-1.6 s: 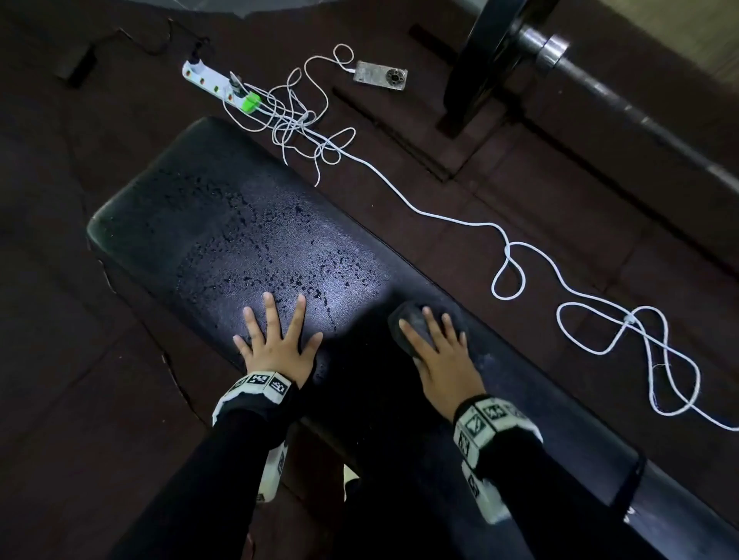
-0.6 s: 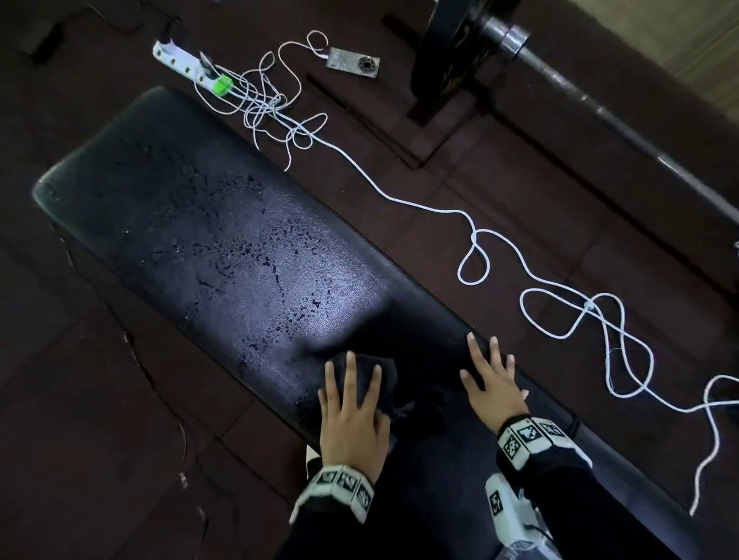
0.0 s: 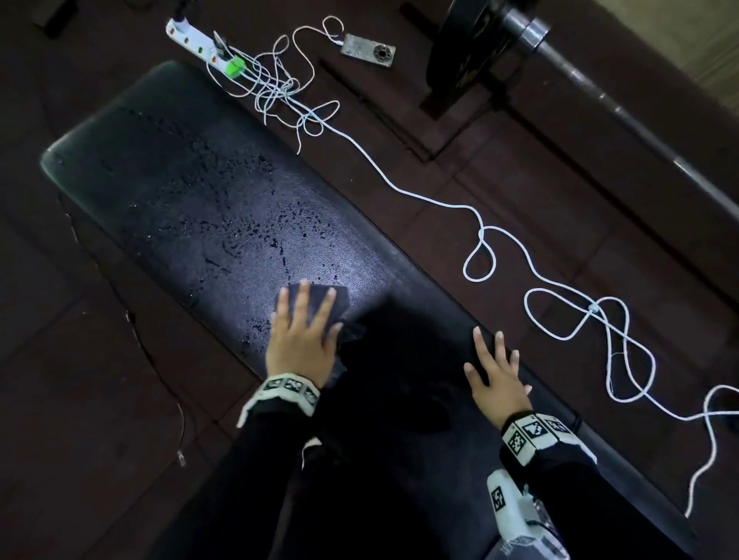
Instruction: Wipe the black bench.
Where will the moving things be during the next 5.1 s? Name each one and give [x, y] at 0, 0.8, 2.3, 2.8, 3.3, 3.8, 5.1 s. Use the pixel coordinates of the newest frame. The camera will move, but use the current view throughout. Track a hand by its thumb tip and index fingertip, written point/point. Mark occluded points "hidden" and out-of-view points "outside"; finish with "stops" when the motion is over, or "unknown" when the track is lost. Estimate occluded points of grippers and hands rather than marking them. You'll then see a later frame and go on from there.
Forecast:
dark gray cleaning cloth: [323, 316] [349, 314] [300, 384] [280, 366] [215, 301] [198, 247] [267, 302]
left hand: [340, 327]/[332, 297] [358, 328]/[358, 302] [321, 385]/[273, 379] [274, 361]/[239, 364] [214, 298]/[177, 293] [202, 251]/[177, 234] [274, 310]/[266, 290]
right hand: [465, 365]/[473, 328] [465, 365]/[473, 329] [459, 359]/[475, 326] [424, 335]/[456, 306] stops

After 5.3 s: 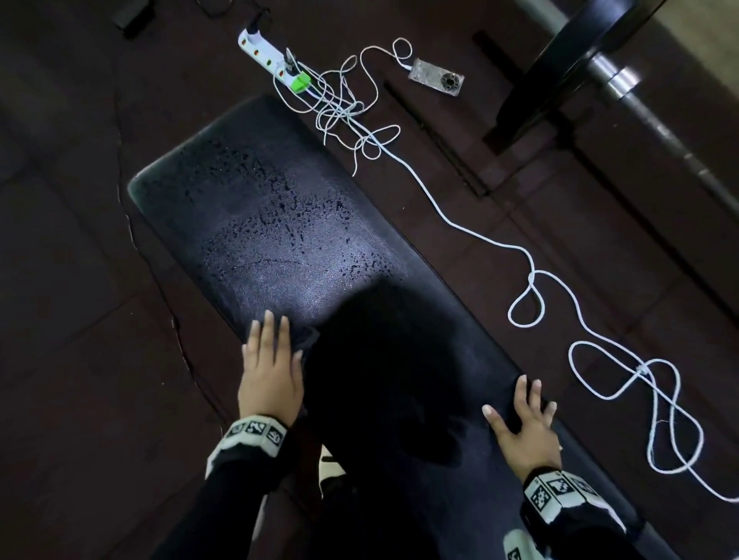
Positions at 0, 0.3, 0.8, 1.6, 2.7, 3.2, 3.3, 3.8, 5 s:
dark gray cleaning cloth: [294, 341] [294, 288] [344, 321] [329, 313] [365, 227] [360, 317] [337, 291] [415, 265] [441, 298]
left hand: [300, 354]/[286, 328] [306, 302]/[285, 274] [363, 325]/[344, 306] [256, 295]/[270, 267] [250, 241]/[234, 209] [250, 237]/[233, 206] [250, 237]/[233, 207] [250, 236]/[234, 207] [229, 221]/[218, 193]
right hand: [486, 409]/[519, 376] [485, 408]/[519, 376] [486, 406]/[520, 376] [300, 340]/[330, 298] [355, 250]/[352, 224] [352, 336]/[348, 314] [326, 319]/[320, 290] [397, 284]/[398, 256] [438, 295]/[446, 266]

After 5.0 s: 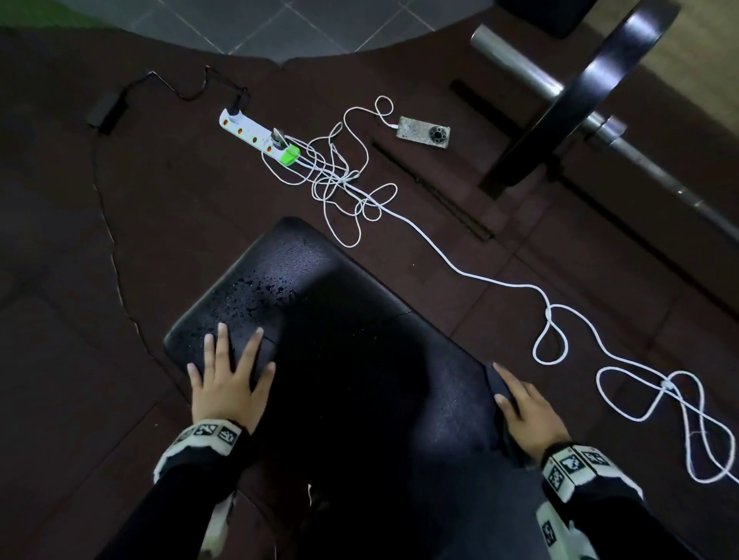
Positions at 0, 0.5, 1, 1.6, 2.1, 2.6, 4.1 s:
dark gray cleaning cloth: [500, 398] [425, 337] [365, 280] [398, 328] [328, 319] [385, 305] [353, 411]
left hand: [280, 366]/[259, 332] [252, 346]/[213, 309] [251, 347]/[212, 308] [250, 346]/[213, 308] [250, 346]/[212, 308] [251, 346]/[213, 308] [382, 442]/[364, 402]
right hand: [497, 397]/[496, 362] [421, 325]/[420, 298] [361, 289]/[351, 259] [413, 374]/[359, 341] [348, 353]/[303, 324] [387, 327]/[362, 298] [435, 350]/[434, 319]

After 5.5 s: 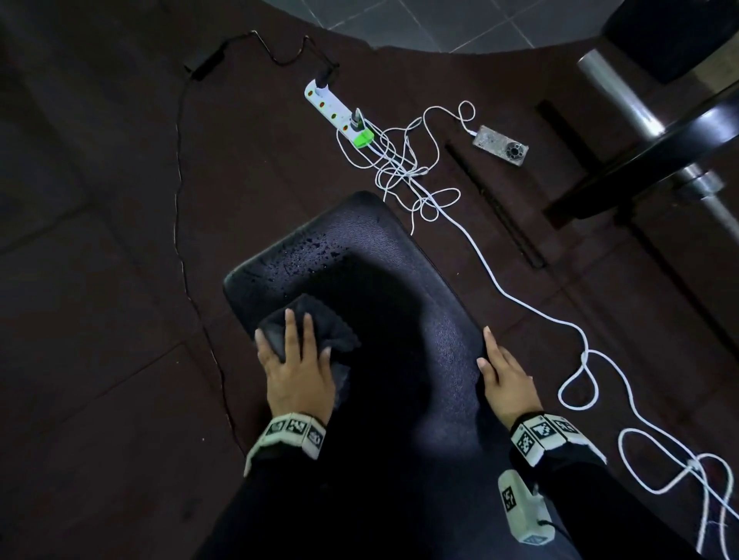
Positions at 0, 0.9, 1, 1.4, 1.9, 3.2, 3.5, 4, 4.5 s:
dark gray cleaning cloth: [311, 335] [317, 366] [325, 390] [346, 334] [270, 298] [309, 277] [318, 266] [312, 261] [312, 259]
left hand: [328, 347]/[308, 321] [332, 381]/[314, 356] [345, 404]/[327, 380] [364, 356]/[353, 326] [285, 309]/[265, 285] [323, 288]/[316, 264] [339, 288]/[327, 267] [266, 280]/[268, 252] [272, 285]/[257, 246]
right hand: [481, 358]/[488, 326] [474, 355]/[499, 332] [466, 352]/[501, 335] [463, 352]/[497, 337] [464, 353]/[496, 336] [463, 352]/[493, 338] [458, 346]/[493, 336] [289, 300]/[293, 259] [293, 293]/[284, 264]

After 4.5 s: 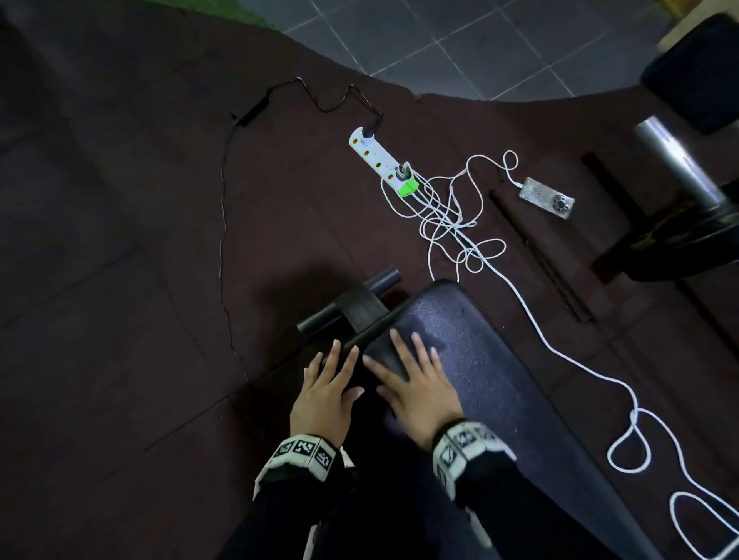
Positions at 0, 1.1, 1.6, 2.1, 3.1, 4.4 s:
dark gray cleaning cloth: [400, 356] [466, 315] [455, 302] [528, 393] [571, 444] [493, 340]
left hand: [359, 383]/[344, 342] [360, 391]/[352, 349] [374, 393]/[359, 359] [395, 389]/[372, 356] [384, 396]/[366, 352] [363, 397]/[348, 355]
right hand: [383, 393]/[370, 359] [454, 331]/[450, 299] [434, 320]/[424, 291] [517, 383]/[528, 352] [558, 435]/[559, 405] [489, 336]/[491, 315]

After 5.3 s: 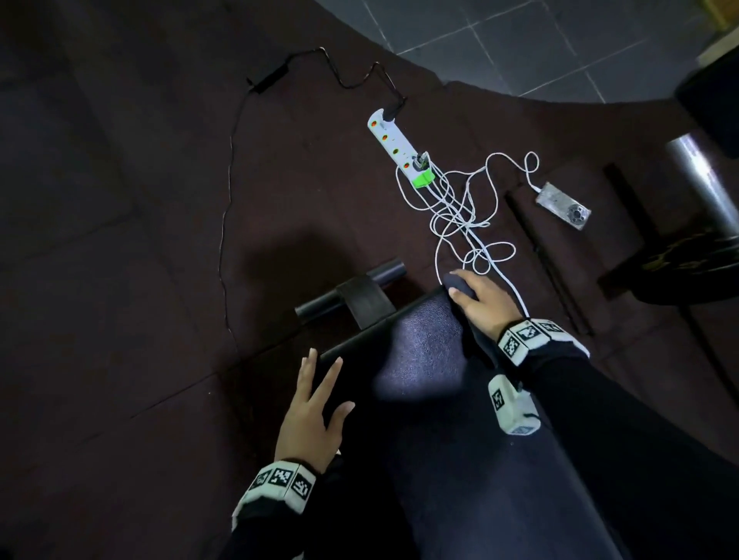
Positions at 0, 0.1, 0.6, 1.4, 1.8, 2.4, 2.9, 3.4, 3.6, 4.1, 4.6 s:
dark gray cleaning cloth: [460, 290] [445, 289] [357, 340] [340, 346] [378, 349] [351, 368] [346, 380] [364, 436] [353, 416] [402, 509] [399, 505]
left hand: [351, 405]/[340, 359] [352, 406]/[338, 361] [350, 413]/[334, 368] [333, 372]/[306, 336] [384, 350]/[377, 326] [350, 352]/[340, 335] [337, 360]/[322, 340] [366, 433]/[317, 406] [347, 408]/[301, 383] [415, 510]/[353, 481] [405, 510]/[351, 486]
right hand: [452, 292]/[450, 273] [441, 292]/[438, 277] [353, 343]/[345, 325] [342, 341]/[332, 320] [462, 341]/[460, 313] [476, 363]/[487, 325] [477, 363]/[489, 327] [484, 386]/[494, 350] [490, 414]/[503, 377] [495, 445]/[506, 409] [500, 453]/[507, 415]

